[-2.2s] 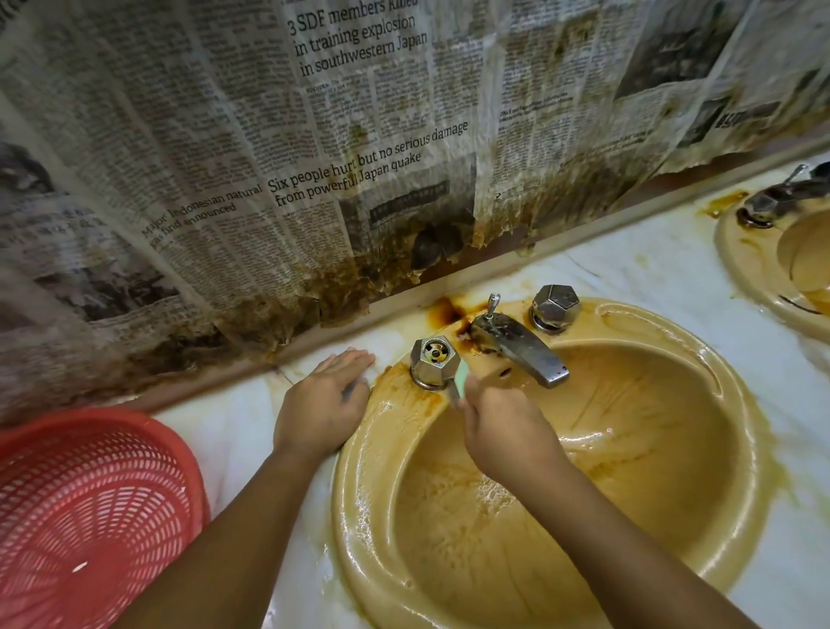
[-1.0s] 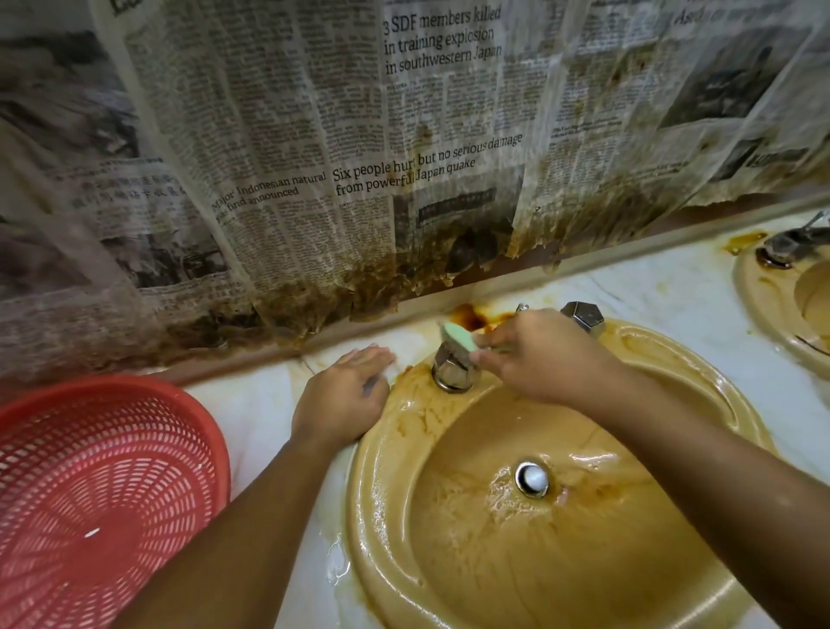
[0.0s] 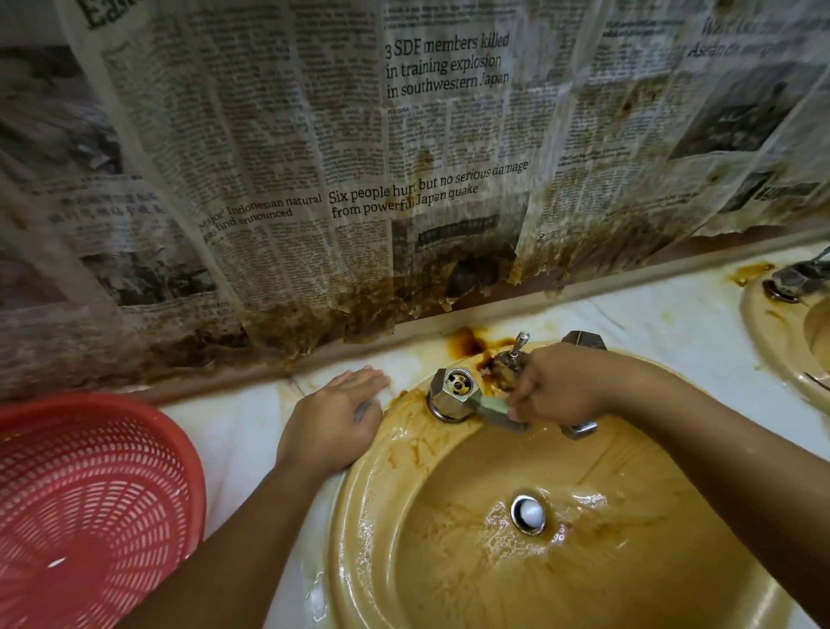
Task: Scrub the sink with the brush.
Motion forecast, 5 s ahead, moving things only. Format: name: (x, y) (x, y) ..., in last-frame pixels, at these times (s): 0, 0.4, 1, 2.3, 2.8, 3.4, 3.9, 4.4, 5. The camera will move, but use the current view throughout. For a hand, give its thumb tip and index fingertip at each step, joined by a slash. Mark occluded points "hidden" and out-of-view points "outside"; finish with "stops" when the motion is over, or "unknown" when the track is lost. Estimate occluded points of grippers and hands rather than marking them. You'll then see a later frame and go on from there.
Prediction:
light green scrub brush: (501, 410) (443, 377) (438, 364) (485, 383) (483, 402) (489, 412) (483, 368) (484, 367) (433, 367)
right hand: (507, 409)/(512, 417) (453, 381)/(449, 362) (448, 369)/(449, 360) (494, 398)/(496, 382) (490, 408)/(481, 404) (498, 425)/(494, 414) (489, 378)/(491, 376) (487, 356)/(502, 371) (442, 366)/(453, 369)

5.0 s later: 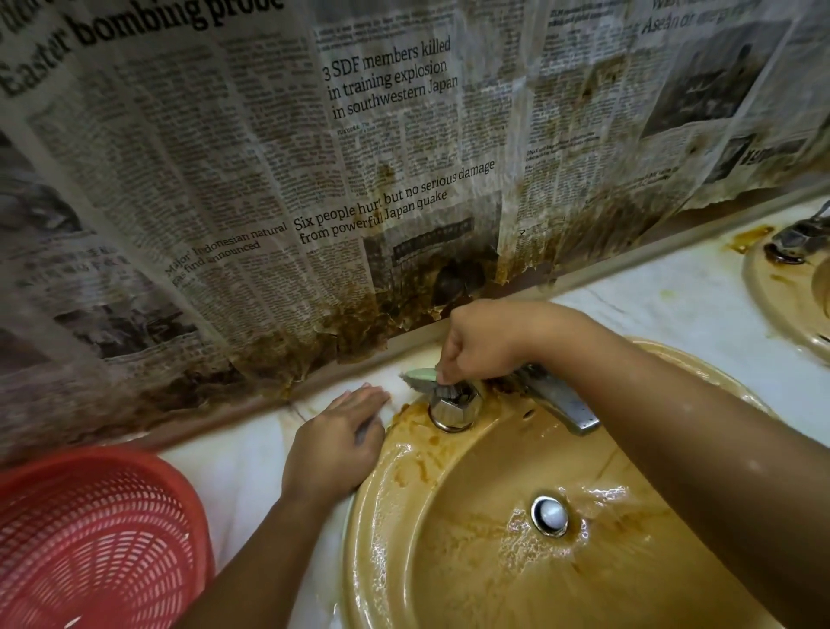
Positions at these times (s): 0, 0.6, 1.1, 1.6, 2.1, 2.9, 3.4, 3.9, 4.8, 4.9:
light green scrub brush: (428, 379) (409, 426) (426, 435) (435, 488) (484, 509) (728, 509) (760, 500) (714, 466) (610, 367) (599, 359)
left hand: (374, 420)/(386, 390) (369, 421)/(387, 391) (355, 435)/(374, 411) (355, 482)/(371, 450) (377, 511)/(370, 518) (708, 531)/(703, 579) (801, 540)/(777, 544) (740, 502)/(718, 497) (607, 398)/(630, 414) (600, 386)/(615, 399)
right hand: (435, 377)/(449, 378) (426, 446)/(417, 423) (441, 454)/(434, 424) (453, 508)/(445, 476) (492, 533)/(513, 542) (764, 527)/(814, 599) (823, 531)/(780, 533) (775, 513)/(750, 499) (629, 324)/(597, 312) (609, 321)/(577, 306)

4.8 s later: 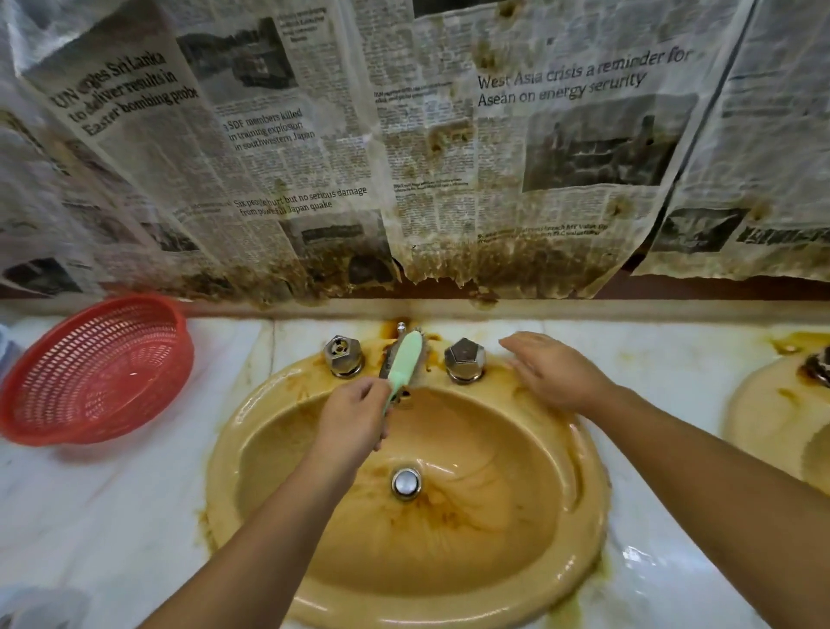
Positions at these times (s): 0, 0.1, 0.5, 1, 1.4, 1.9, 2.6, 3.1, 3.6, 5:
light green scrub brush: (403, 366) (402, 358) (366, 344) (379, 343) (375, 348) (387, 338) (377, 346) (373, 351) (398, 370) (374, 366)
left hand: (384, 384)/(397, 403) (387, 375)/(396, 390) (357, 357)/(357, 364) (372, 356)/(381, 358) (374, 357)/(389, 340) (372, 345)/(373, 357) (362, 354)/(366, 366) (362, 352)/(373, 350) (387, 354)/(398, 356) (365, 362)/(370, 368)
right hand: (514, 360)/(504, 341) (514, 354)/(503, 333) (500, 345)/(485, 327) stops

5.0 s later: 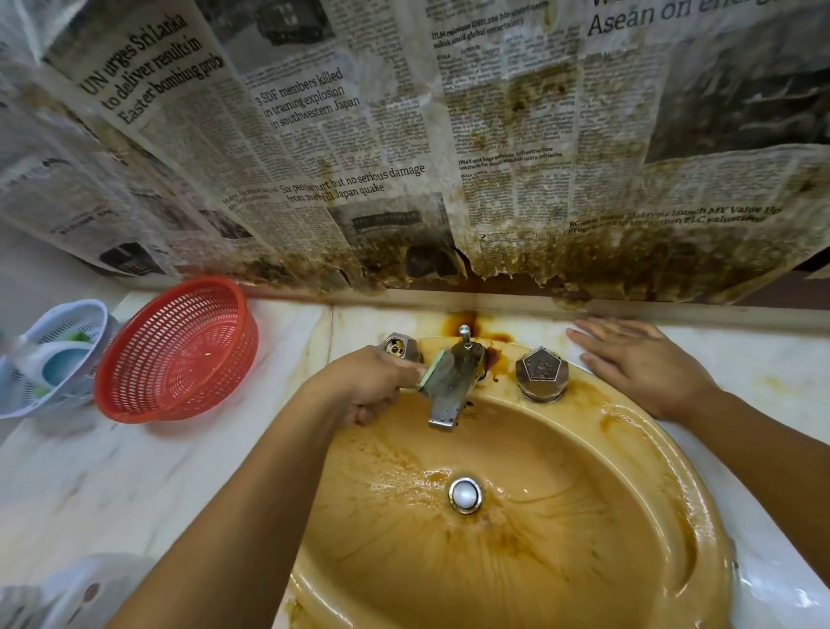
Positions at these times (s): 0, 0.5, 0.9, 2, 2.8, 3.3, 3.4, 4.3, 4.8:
light green scrub brush: (432, 375) (433, 387) (452, 381) (473, 390) (478, 390) (476, 385) (467, 408) (490, 367) (476, 358)
left hand: (421, 371)/(428, 376) (421, 384)/(432, 389) (438, 384)/(443, 376) (447, 394)/(459, 368) (486, 451)/(465, 386) (418, 406)/(428, 395) (403, 393)/(414, 386) (388, 343)/(407, 330) (401, 336)/(423, 322)
right hand: (591, 351)/(570, 325) (592, 353)/(571, 327) (595, 356)/(574, 328) (597, 361)/(588, 338) (471, 411)/(461, 397) (498, 407)/(485, 375) (493, 427)/(478, 388) (492, 388)/(495, 368) (489, 363)/(506, 397)

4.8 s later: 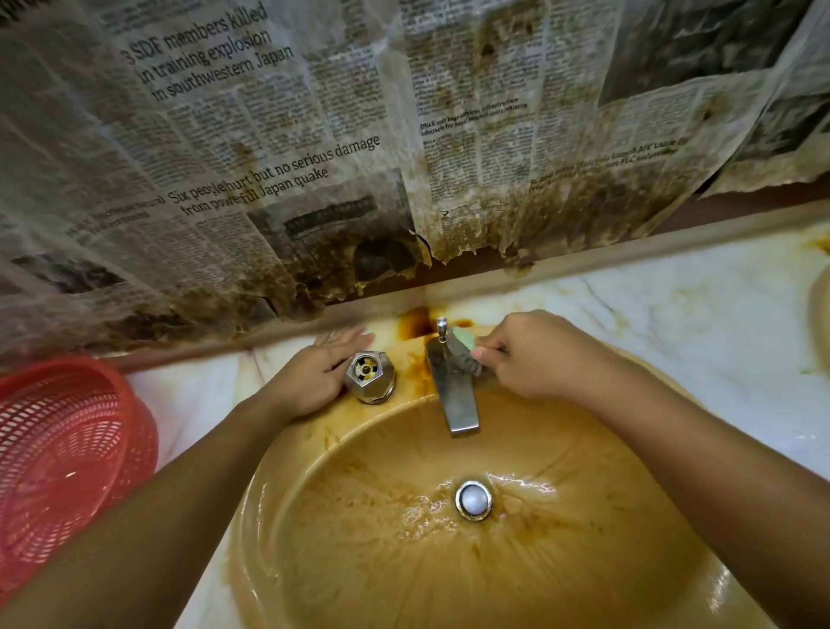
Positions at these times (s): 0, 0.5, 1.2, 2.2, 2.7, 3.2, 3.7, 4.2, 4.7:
light green scrub brush: (466, 348) (458, 330) (470, 356) (475, 361) (457, 328) (480, 389) (435, 432) (383, 390) (397, 372)
right hand: (479, 348)/(514, 375) (455, 326)/(491, 339) (500, 363)/(489, 361) (477, 376)/(485, 360) (475, 335)/(475, 327) (487, 398)/(489, 390) (445, 460)/(444, 452) (403, 420)/(395, 385) (425, 387)/(420, 373)

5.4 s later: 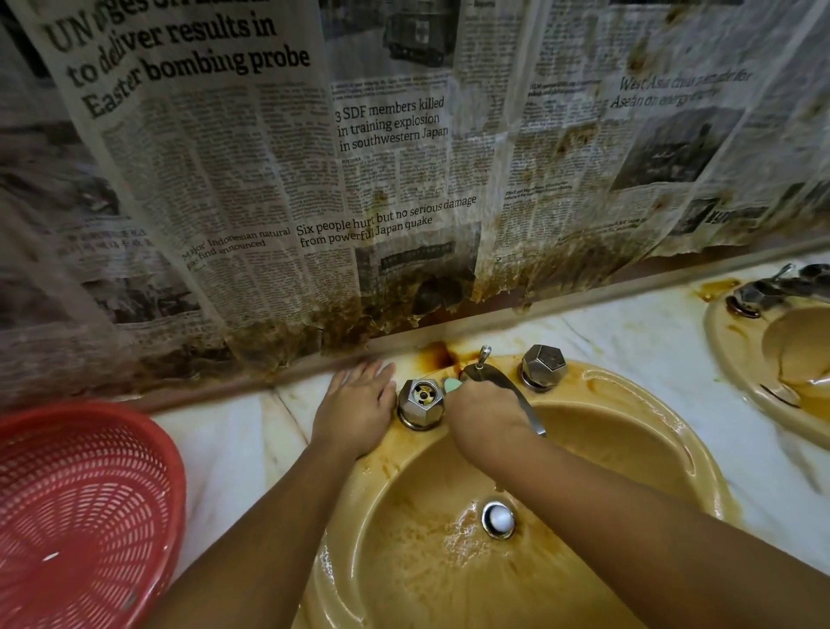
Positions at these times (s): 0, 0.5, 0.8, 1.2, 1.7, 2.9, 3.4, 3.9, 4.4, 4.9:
light green scrub brush: (451, 385) (477, 384) (504, 345) (467, 360) (492, 359) (512, 361) (539, 382) (571, 413) (638, 430) (642, 390)
left hand: (388, 380)/(389, 357) (389, 379)/(391, 356) (390, 379)/(392, 357) (396, 376)/(393, 356) (407, 380)/(395, 358) (389, 416)/(382, 389) (399, 456)/(380, 421) (478, 445)/(479, 433) (624, 448)/(640, 486) (668, 409)/(656, 422)
right hand: (480, 419)/(468, 406) (492, 383)/(479, 378) (520, 334)/(510, 337) (487, 344)/(475, 349) (506, 346)/(494, 352) (531, 347)/(550, 356) (561, 380)/(552, 381) (597, 421)/(581, 411) (649, 450)/(666, 458) (686, 409)/(660, 417)

